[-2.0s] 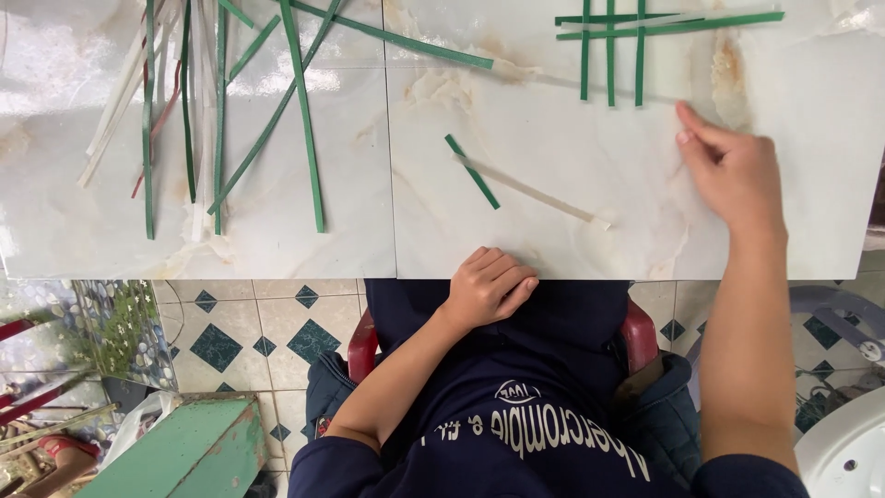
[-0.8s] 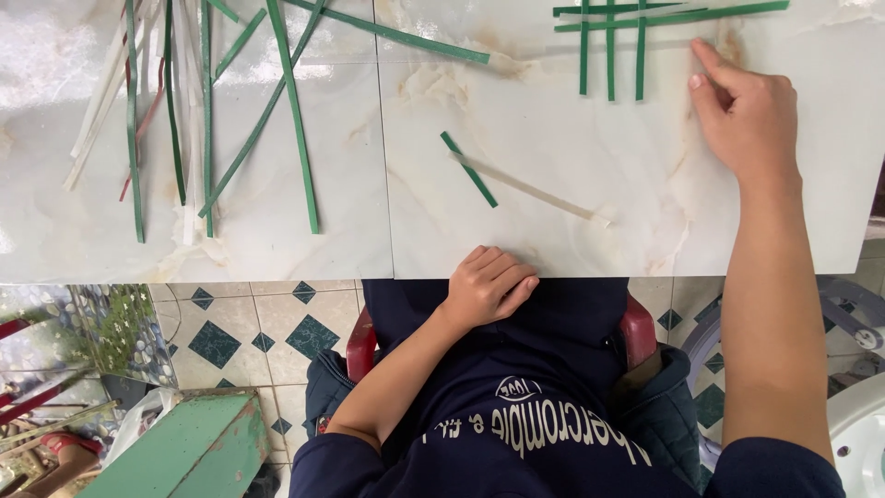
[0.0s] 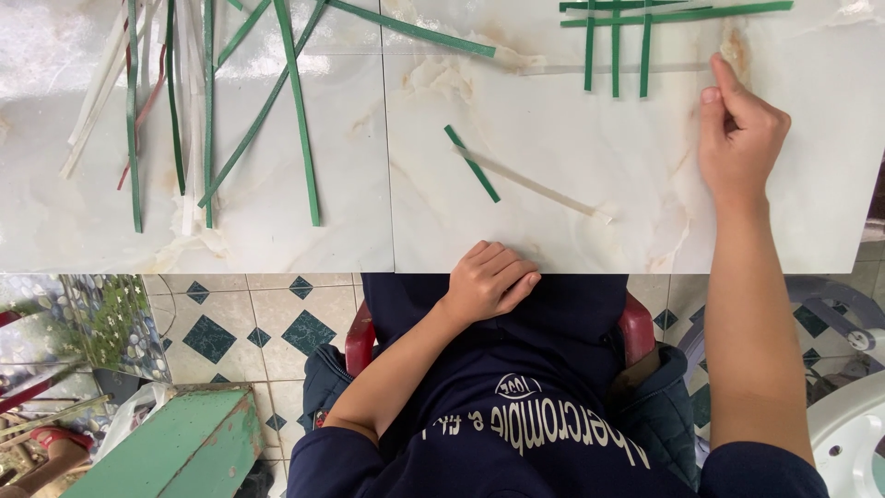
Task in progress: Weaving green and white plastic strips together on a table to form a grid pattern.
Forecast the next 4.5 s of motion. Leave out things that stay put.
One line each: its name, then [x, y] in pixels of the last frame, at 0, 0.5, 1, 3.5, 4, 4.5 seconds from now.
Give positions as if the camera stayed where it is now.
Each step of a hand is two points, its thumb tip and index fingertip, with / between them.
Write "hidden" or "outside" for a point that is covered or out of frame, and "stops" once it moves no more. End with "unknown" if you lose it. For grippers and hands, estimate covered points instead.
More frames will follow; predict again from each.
right hand: [715, 90]/[714, 62] [483, 141]/[478, 114] [489, 132]/[496, 101] [745, 12]/[759, 35] unknown

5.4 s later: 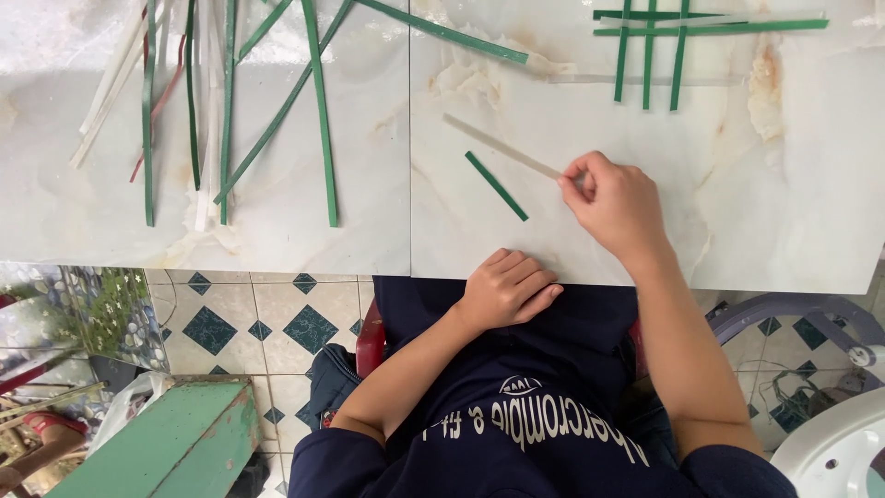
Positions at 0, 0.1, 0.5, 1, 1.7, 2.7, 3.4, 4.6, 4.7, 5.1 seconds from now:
short green plastic strip: [496, 185] [496, 185] [496, 185] [496, 185] [487, 189] [636, 146] [650, 126] [804, 79] [795, 82] [782, 73]
cream plastic strip: [520, 156] [500, 149] [468, 142] [475, 140] [484, 140] stops
right hand: [565, 183]/[574, 183] [544, 175]/[552, 175] [514, 165]/[519, 167] [522, 165]/[526, 168] [495, 205]/[511, 192] [650, 169]/[653, 171] [665, 137]/[661, 134] [796, 88]/[809, 107] [791, 88]/[803, 108] [783, 81]/[771, 103]

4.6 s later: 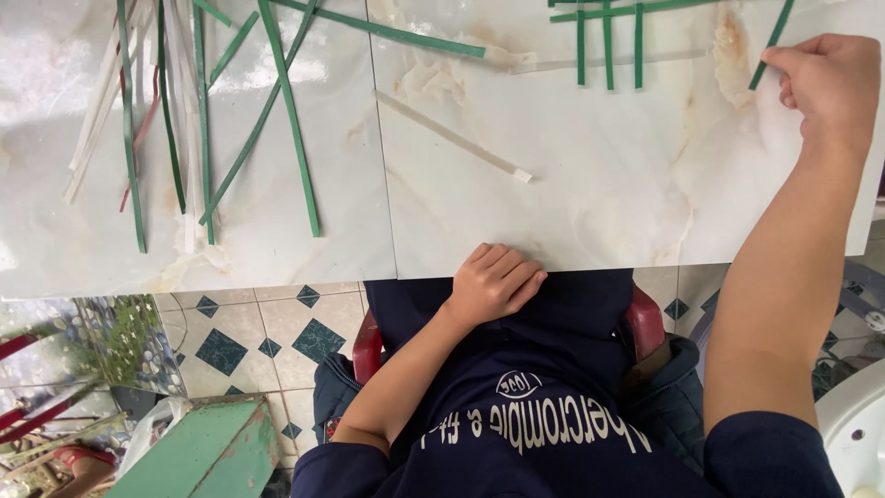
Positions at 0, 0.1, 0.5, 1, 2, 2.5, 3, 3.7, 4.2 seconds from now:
short green plastic strip: [772, 44] [761, 48] [745, 41] [736, 40] [737, 33] [726, 37] [677, 51] [635, 132] [663, 128]
translucent white plastic strip: [608, 61] [608, 61] [608, 61] [608, 61] [608, 61] [608, 61] [586, 74] [585, 116] [457, 186]
woven grid of green strips: [607, 12] [607, 12] [607, 12] [607, 12] [607, 12] [578, 12] [481, 7] [473, 26] [473, 26]
right hand: [765, 54]/[779, 72] [759, 55]/[773, 73] [748, 49]/[738, 72] [735, 49]/[732, 73] [742, 43]/[735, 76] [729, 44]/[729, 83] [680, 68]/[745, 83] [647, 150]/[690, 138] [646, 155]/[667, 148]

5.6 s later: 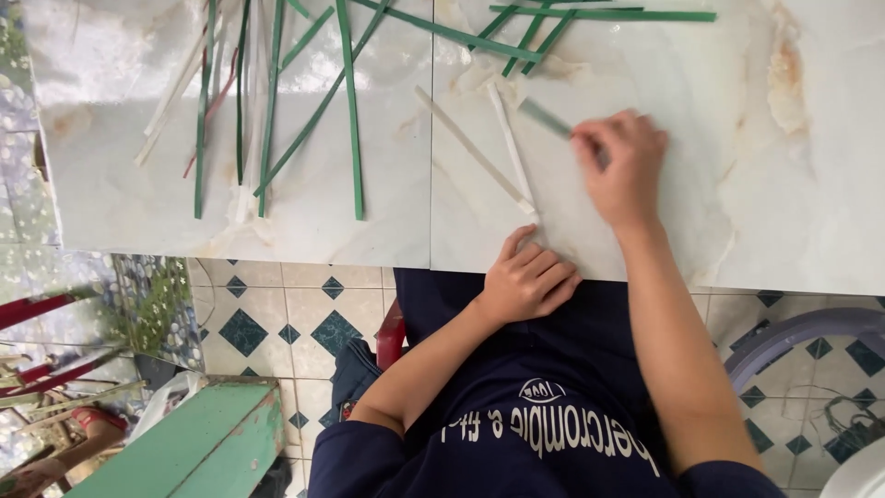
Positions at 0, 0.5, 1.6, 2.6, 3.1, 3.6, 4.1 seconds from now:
short green plastic strip: [560, 126] [584, 163] [543, 123] [471, 70] stops
cream plastic strip: [476, 152] [476, 152] [476, 152] [447, 167] [462, 182] [585, 212] [571, 208]
translucent white plastic strip: [513, 152] [513, 152] [513, 152] [507, 189] [655, 145] [650, 150] [591, 201]
left hand: [578, 274]/[571, 270] [578, 275]/[571, 268] [584, 275]/[577, 264] [538, 283]/[503, 278] [544, 244]/[529, 213] [603, 295]/[612, 232] [556, 252]/[582, 219]
right hand: [569, 147]/[571, 143] [611, 177]/[602, 174] [580, 125]/[563, 126] [568, 201]/[570, 202] [712, 168]/[709, 161] [695, 179]/[674, 162] [613, 225]/[589, 196]

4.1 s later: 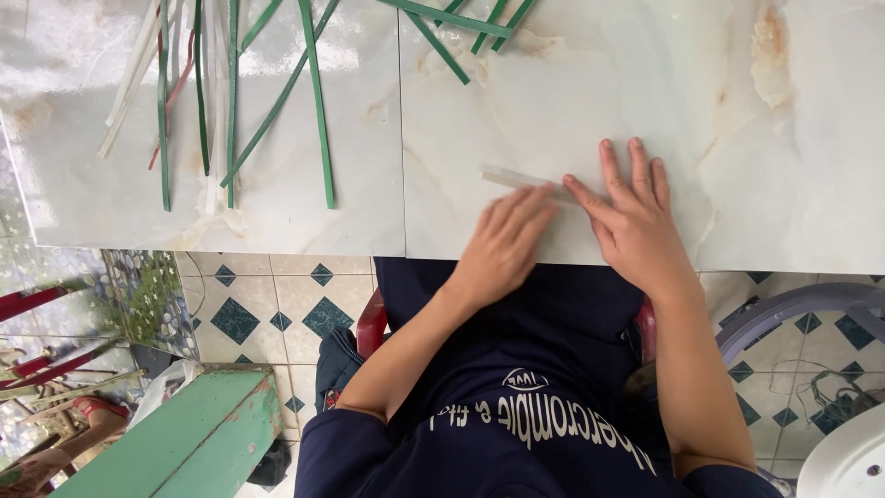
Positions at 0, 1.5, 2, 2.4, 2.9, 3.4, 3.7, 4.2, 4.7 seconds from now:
cream plastic strip: [546, 192] [533, 220] [514, 216] [518, 216] [512, 198] [482, 190] [448, 135] hidden hidden
translucent white plastic strip: [556, 187] [535, 231] [524, 238] [522, 238] [531, 189] [541, 134] [622, 116] [627, 91] [608, 97]
left hand: [533, 238]/[556, 204] [500, 217]/[501, 217] [477, 207]/[474, 210] [486, 211]/[479, 213] [475, 195]/[447, 166] [525, 226]/[537, 228] [458, 194]/[487, 222] [468, 187]/[491, 195] [502, 194]/[508, 179]
right hand: [590, 209]/[565, 179] [555, 226]/[563, 225] [553, 236]/[557, 237] [550, 235]/[554, 235] [566, 215]/[578, 245] [532, 227]/[512, 256] [607, 192]/[574, 222] [569, 204]/[555, 244] [589, 201]/[558, 234]

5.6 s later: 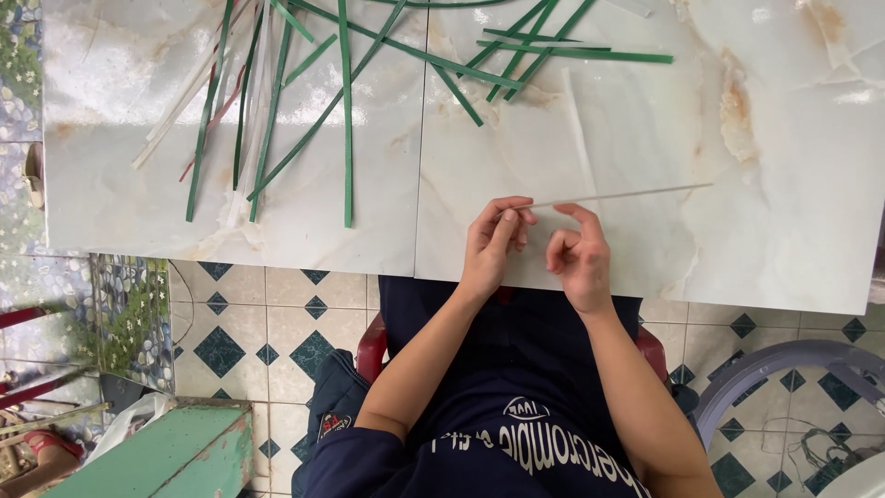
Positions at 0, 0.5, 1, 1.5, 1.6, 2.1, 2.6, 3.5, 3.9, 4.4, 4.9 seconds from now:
cream plastic strip: [615, 194] [656, 237] [658, 211] [600, 167] [594, 167] [642, 184] [610, 167] [565, 164] [634, 163] [611, 156] [648, 162]
left hand: [513, 210]/[532, 202] [550, 231]/[559, 224] [555, 233]/[555, 230] [561, 248]/[562, 244] [561, 248]/[563, 244] [542, 227]/[555, 230] [548, 231]/[560, 236] [543, 233]/[549, 237] [545, 227]/[551, 221] stops
right hand: [599, 249]/[555, 212] [582, 225]/[568, 226] [582, 221]/[571, 225] [571, 226]/[563, 235] [572, 225]/[563, 235] [577, 219]/[568, 230] [573, 217]/[569, 234] [558, 219]/[558, 245] [562, 220]/[564, 230] [563, 219]/[571, 225] [567, 220]/[571, 223]

